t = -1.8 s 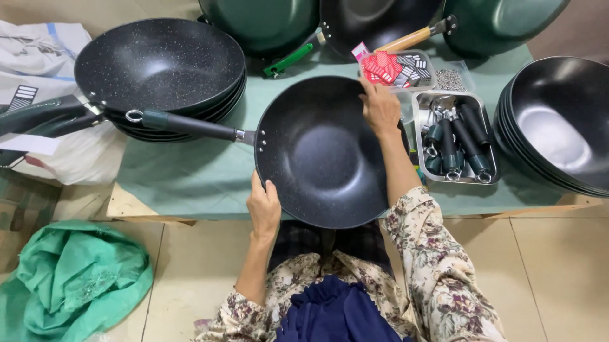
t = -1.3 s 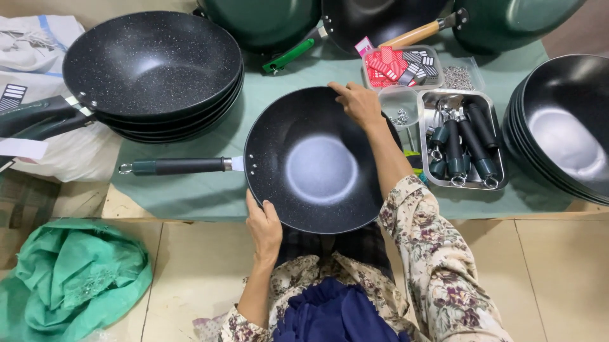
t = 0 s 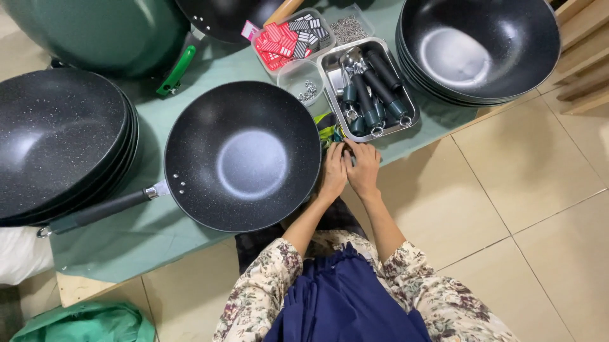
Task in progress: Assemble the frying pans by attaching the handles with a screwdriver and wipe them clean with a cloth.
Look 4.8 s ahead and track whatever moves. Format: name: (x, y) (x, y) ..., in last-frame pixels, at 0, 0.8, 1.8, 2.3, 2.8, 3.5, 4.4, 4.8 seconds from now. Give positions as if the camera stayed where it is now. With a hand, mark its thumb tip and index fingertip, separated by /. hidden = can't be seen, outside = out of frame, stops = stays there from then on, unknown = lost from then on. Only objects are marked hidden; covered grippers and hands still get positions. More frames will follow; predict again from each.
black wok with dark green-tipped handle: (243, 156) (243, 156) (268, 146) (266, 147) (255, 148) stops
yellow-handled screwdriver: hidden (380, 208) (214, 162) (209, 162) (203, 162) (208, 154) (214, 152) (215, 152)
left hand: (341, 156)/(344, 142) (340, 184)/(338, 165) (182, 183)/(181, 180) (179, 182)/(178, 183) (150, 181)/(166, 183) (154, 177)/(166, 179) (158, 179)/(170, 183) (159, 178)/(170, 181)
right hand: (346, 150)/(345, 139) (413, 226)/(405, 210) (237, 159)/(233, 146) (231, 158)/(227, 146) (234, 159)/(220, 141) (239, 147)/(228, 131) (241, 137)/(240, 128) (245, 142)/(242, 129)

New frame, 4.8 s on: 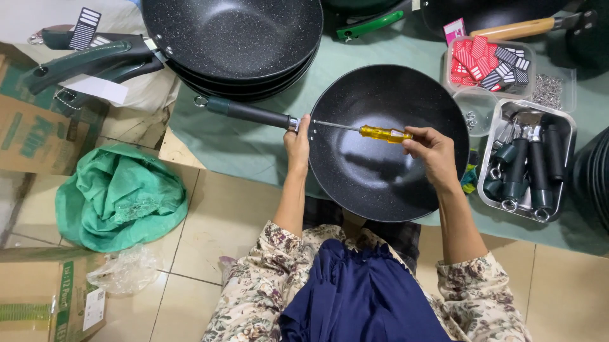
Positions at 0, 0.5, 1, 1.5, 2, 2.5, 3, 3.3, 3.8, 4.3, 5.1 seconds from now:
yellow-handled screwdriver: (368, 131) (367, 134) (368, 132) (368, 134) (368, 135) (368, 134) (367, 136) (368, 133) (372, 138) (368, 144) (367, 143)
left hand: (307, 120)/(310, 127) (307, 120)/(310, 127) (307, 119)/(309, 125) (309, 119)/(311, 126) (309, 119)/(310, 126) (308, 119)/(310, 126) (308, 119)/(310, 126) (310, 118)/(312, 125) (303, 130)/(301, 123) (308, 138)/(309, 138) (304, 138)/(313, 150)
right hand: (404, 143)/(408, 129) (402, 146)/(404, 132) (405, 138)/(400, 128) (407, 137)/(402, 133) (409, 137)/(404, 133) (406, 139)/(401, 139) (404, 140)/(400, 135) (402, 146)/(402, 131) (409, 150)/(408, 139) (404, 154)/(402, 143) (403, 153)/(404, 135)

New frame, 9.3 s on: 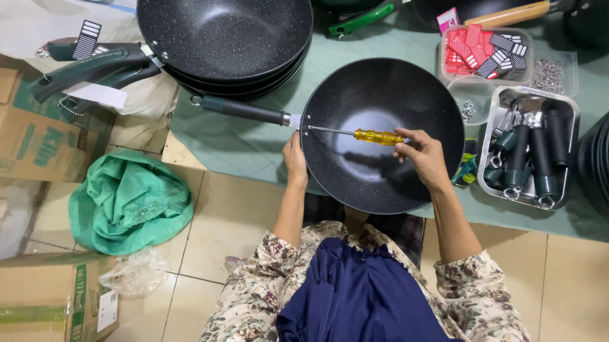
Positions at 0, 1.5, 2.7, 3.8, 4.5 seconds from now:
left hand: (299, 135)/(308, 143) (297, 135)/(308, 141) (298, 131)/(309, 139) (292, 134)/(298, 131) (296, 134)/(298, 133)

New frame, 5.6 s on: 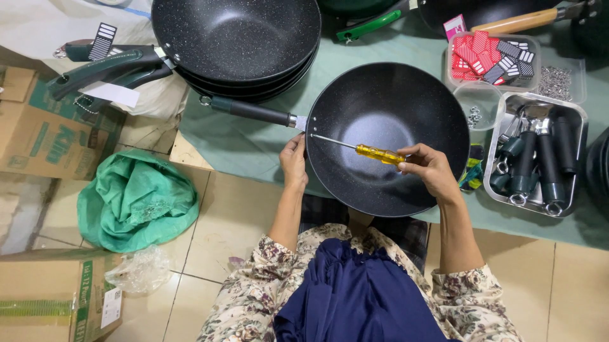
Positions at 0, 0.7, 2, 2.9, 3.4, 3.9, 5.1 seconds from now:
left hand: (303, 135)/(305, 136) (323, 133)/(307, 132) (304, 137)/(305, 135) stops
right hand: (397, 166)/(398, 152) (397, 172)/(396, 158) (404, 149)/(401, 134) (403, 147)/(400, 138) (398, 150)/(400, 134) (397, 155)/(395, 141) (399, 150)/(398, 138)

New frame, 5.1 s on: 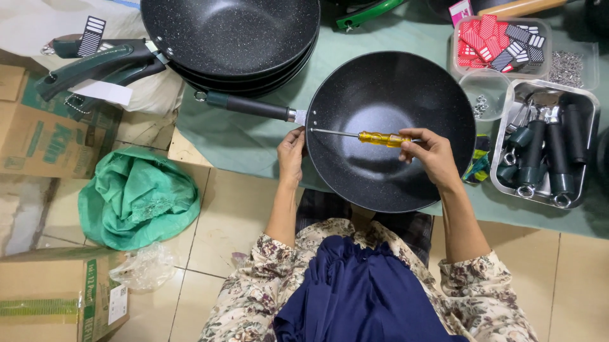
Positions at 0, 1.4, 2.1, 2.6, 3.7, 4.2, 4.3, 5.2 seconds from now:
yellow-handled screwdriver: (366, 137) (366, 135) (367, 136) (366, 138) (521, 233) (499, 179) (490, 171) (489, 158)
left hand: (303, 131)/(305, 130) (302, 132)/(305, 133) (303, 131)/(306, 133) (303, 132)/(306, 135) (519, 250)/(517, 217) (470, 197)/(479, 169) (470, 199)/(480, 172) (378, 228)/(378, 219)
right hand: (402, 144)/(401, 132) (404, 143)/(403, 127) (406, 135)/(400, 132) (400, 142)/(395, 132) (529, 274)/(546, 270) (488, 203)/(501, 197) (476, 195)/(484, 186) (457, 161)/(455, 162)

